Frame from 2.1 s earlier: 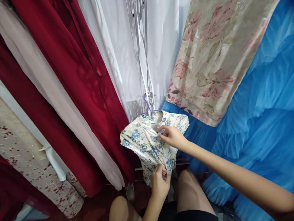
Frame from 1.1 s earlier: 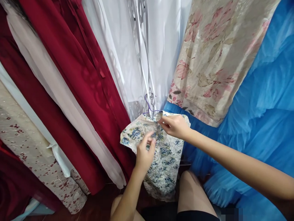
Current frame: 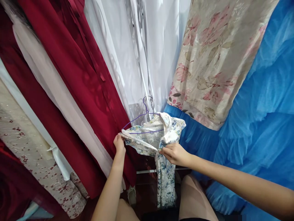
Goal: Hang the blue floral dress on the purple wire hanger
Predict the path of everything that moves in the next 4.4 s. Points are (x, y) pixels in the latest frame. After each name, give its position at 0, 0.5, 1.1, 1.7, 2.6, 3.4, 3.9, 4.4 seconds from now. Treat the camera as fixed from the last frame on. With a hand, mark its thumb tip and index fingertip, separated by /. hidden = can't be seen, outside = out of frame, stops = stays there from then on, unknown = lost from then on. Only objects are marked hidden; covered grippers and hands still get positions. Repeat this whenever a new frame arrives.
blue floral dress: (162, 147) (168, 168) (180, 188) (165, 152) (155, 151) (160, 149) (117, 189) (158, 160)
purple wire hanger: (147, 120) (147, 120) (147, 120) (147, 120) (146, 117) (143, 111) (122, 145) (162, 113)
left hand: (120, 132)/(122, 135) (159, 143)/(160, 147) (165, 190)/(166, 195) (138, 160)/(142, 162) (127, 121)/(120, 115) (133, 116)/(130, 122) (140, 113)/(142, 127) (125, 140)/(137, 137)
right hand: (161, 152)/(165, 156) (182, 182)/(172, 166) (174, 168)/(177, 169) (165, 114)/(169, 116) (166, 122)/(164, 124) (174, 116)/(168, 117) (162, 154)/(156, 127) (184, 130)/(185, 115)

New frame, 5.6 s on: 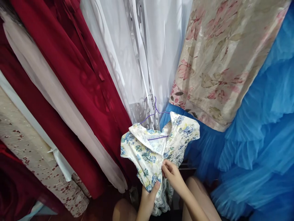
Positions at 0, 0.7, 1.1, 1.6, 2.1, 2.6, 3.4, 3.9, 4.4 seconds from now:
blue floral dress: (156, 157) (162, 151) (163, 150) (161, 153) (161, 148) (167, 156) (165, 154) (177, 180) (185, 184)
left hand: (156, 182)/(151, 172) (170, 177)/(169, 174) (171, 179)/(171, 187) (169, 182)/(169, 189) (173, 186)/(178, 182) (158, 141)/(159, 134) (130, 135)/(131, 141) (176, 162)/(179, 157) (160, 189)/(155, 189)
right hand: (161, 164)/(163, 171) (168, 176)/(173, 183) (168, 175)/(172, 182) (168, 175)/(172, 185) (163, 135)/(165, 141) (164, 128)/(165, 131) (173, 148)/(178, 154) (183, 159)/(168, 166) (202, 169)/(199, 175)

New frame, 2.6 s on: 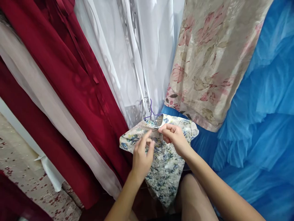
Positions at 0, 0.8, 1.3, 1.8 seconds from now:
blue floral dress: (163, 158) (162, 156) (174, 182) (182, 186)
left hand: (154, 143)/(155, 136) (126, 138)/(127, 144) (172, 163)/(175, 158) (157, 192)/(152, 193)
right hand: (160, 130)/(161, 133) (169, 150)/(174, 156) (180, 160)/(164, 168) (198, 169)/(196, 176)

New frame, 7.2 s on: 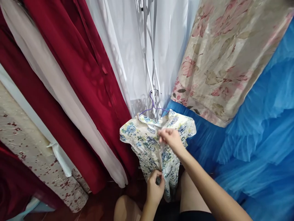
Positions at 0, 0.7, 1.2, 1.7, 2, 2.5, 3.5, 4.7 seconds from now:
blue floral dress: (156, 150) (164, 151) (160, 138) (178, 163) (182, 181) (184, 146) (164, 145) (168, 143)
purple wire hanger: (154, 111) (154, 111) (154, 111) (154, 111) (154, 111) (154, 111) (159, 112) (152, 105)
left hand: (161, 177)/(163, 178) (159, 119)/(161, 120) (122, 130)/(123, 133) (173, 148)/(175, 153) (184, 162)/(186, 158) (158, 152)/(156, 155) (135, 116)/(129, 110) (138, 112)/(139, 109)
right hand: (158, 132)/(159, 140) (159, 124)/(162, 129) (158, 145)/(161, 149) (178, 167)/(176, 162) (182, 167)/(180, 167) (183, 110)/(184, 113) (180, 119)/(175, 118) (192, 102)/(177, 108)

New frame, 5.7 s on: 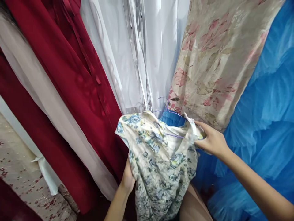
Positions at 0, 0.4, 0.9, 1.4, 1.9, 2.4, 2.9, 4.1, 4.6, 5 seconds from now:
blue floral dress: (160, 166) (152, 165) (152, 162) (155, 162) (161, 157) (159, 158) (160, 162) (180, 196) (165, 183) (153, 161)
purple wire hanger: (166, 121) (151, 128) (158, 125) stops
left hand: (131, 156)/(141, 152) (143, 171)/(140, 164) (151, 186)/(148, 178) (151, 186)/(149, 178) (165, 181)/(164, 178) (173, 186)/(176, 186) (150, 128)/(152, 129) (173, 176)/(175, 179) (134, 178)/(137, 180) (125, 140)/(128, 141)
right hand: (191, 138)/(191, 121) (180, 140)/(179, 121) (166, 172)/(164, 175) (161, 169)/(164, 173) (164, 176)/(168, 183) (157, 129)/(160, 135) (159, 140)/(163, 144) (174, 191)/(169, 196) (173, 157)/(177, 161) (169, 131)/(169, 133)

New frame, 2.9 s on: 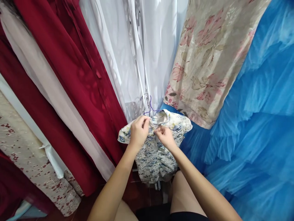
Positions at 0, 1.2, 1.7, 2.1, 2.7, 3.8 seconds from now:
blue floral dress: (155, 149) (172, 177) (159, 167) (149, 150) (153, 152) (154, 150)
purple wire hanger: (152, 111) (152, 111) (152, 111) (152, 111) (155, 120) (150, 118)
left hand: (146, 118)/(148, 119) (166, 161)/(168, 164) (133, 164)/(135, 166) (124, 132)/(127, 132) (132, 123)/(134, 122) (122, 124)/(122, 129)
right hand: (155, 130)/(159, 134) (166, 172)/(162, 177) (167, 145)/(171, 148) (165, 124)/(165, 126) (165, 133)/(164, 133) unknown

